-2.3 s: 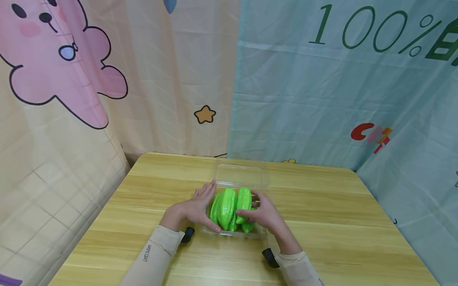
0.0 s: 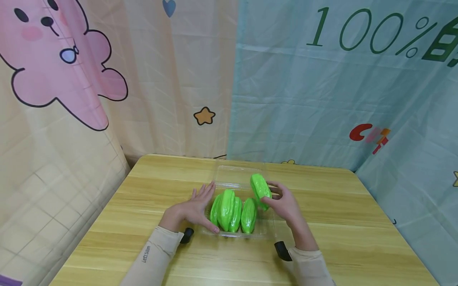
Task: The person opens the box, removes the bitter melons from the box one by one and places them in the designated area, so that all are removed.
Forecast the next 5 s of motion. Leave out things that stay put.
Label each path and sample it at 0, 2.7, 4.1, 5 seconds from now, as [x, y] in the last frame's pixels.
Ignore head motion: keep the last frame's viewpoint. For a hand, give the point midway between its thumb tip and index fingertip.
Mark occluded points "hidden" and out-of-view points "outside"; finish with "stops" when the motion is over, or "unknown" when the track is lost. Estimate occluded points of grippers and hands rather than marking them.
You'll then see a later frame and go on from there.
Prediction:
green bitter melon: [261, 191] hidden [322, 205] [322, 205]

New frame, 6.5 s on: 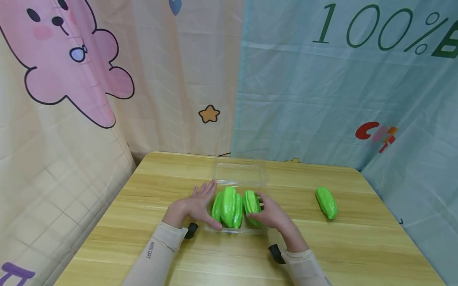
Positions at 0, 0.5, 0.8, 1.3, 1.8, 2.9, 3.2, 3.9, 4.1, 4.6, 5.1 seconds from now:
green bitter melon: [253, 207] [258, 194] [263, 186] [269, 182] [281, 181] [305, 193] [310, 197] [315, 200] stops
right hand: [250, 206] [257, 193] [263, 187] [270, 184] [282, 182] [305, 193] [311, 197] [315, 202] [315, 203] [314, 202] [316, 196]

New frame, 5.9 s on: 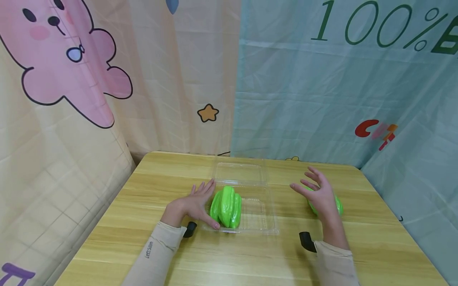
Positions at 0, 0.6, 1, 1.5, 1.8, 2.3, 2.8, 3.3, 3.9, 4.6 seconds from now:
green bitter melon: [237, 211] [237, 211] [237, 211] [237, 211] [237, 211] [237, 211] [242, 210] [242, 208] [250, 199] [265, 186]
right hand: [301, 174] [276, 182] [262, 188] [246, 196] [239, 202] [234, 208] [235, 209] [238, 208] [247, 198] [264, 186]

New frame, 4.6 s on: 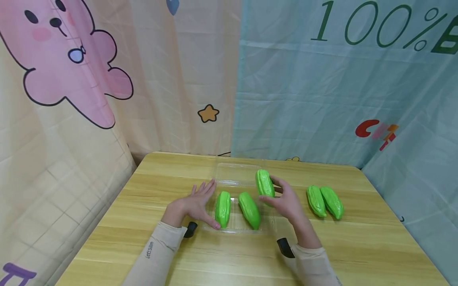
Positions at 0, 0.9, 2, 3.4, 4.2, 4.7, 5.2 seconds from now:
green bitter melon: [266, 186] [284, 185] [307, 197] stops
right hand: [264, 186] [284, 186] [307, 198] [304, 192] [294, 180] [275, 184] [256, 195]

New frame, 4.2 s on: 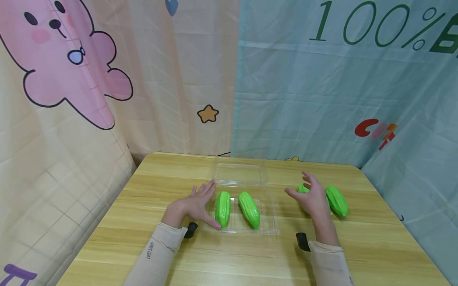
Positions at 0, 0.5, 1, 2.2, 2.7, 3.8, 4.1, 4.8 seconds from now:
green bitter melon: [249, 210] [249, 210] [249, 210] [249, 208] [248, 206] [254, 191] [263, 188] [281, 188]
right hand: [294, 180] [274, 184] [255, 195] [246, 209] [244, 206] [253, 189] [262, 185] [281, 185]

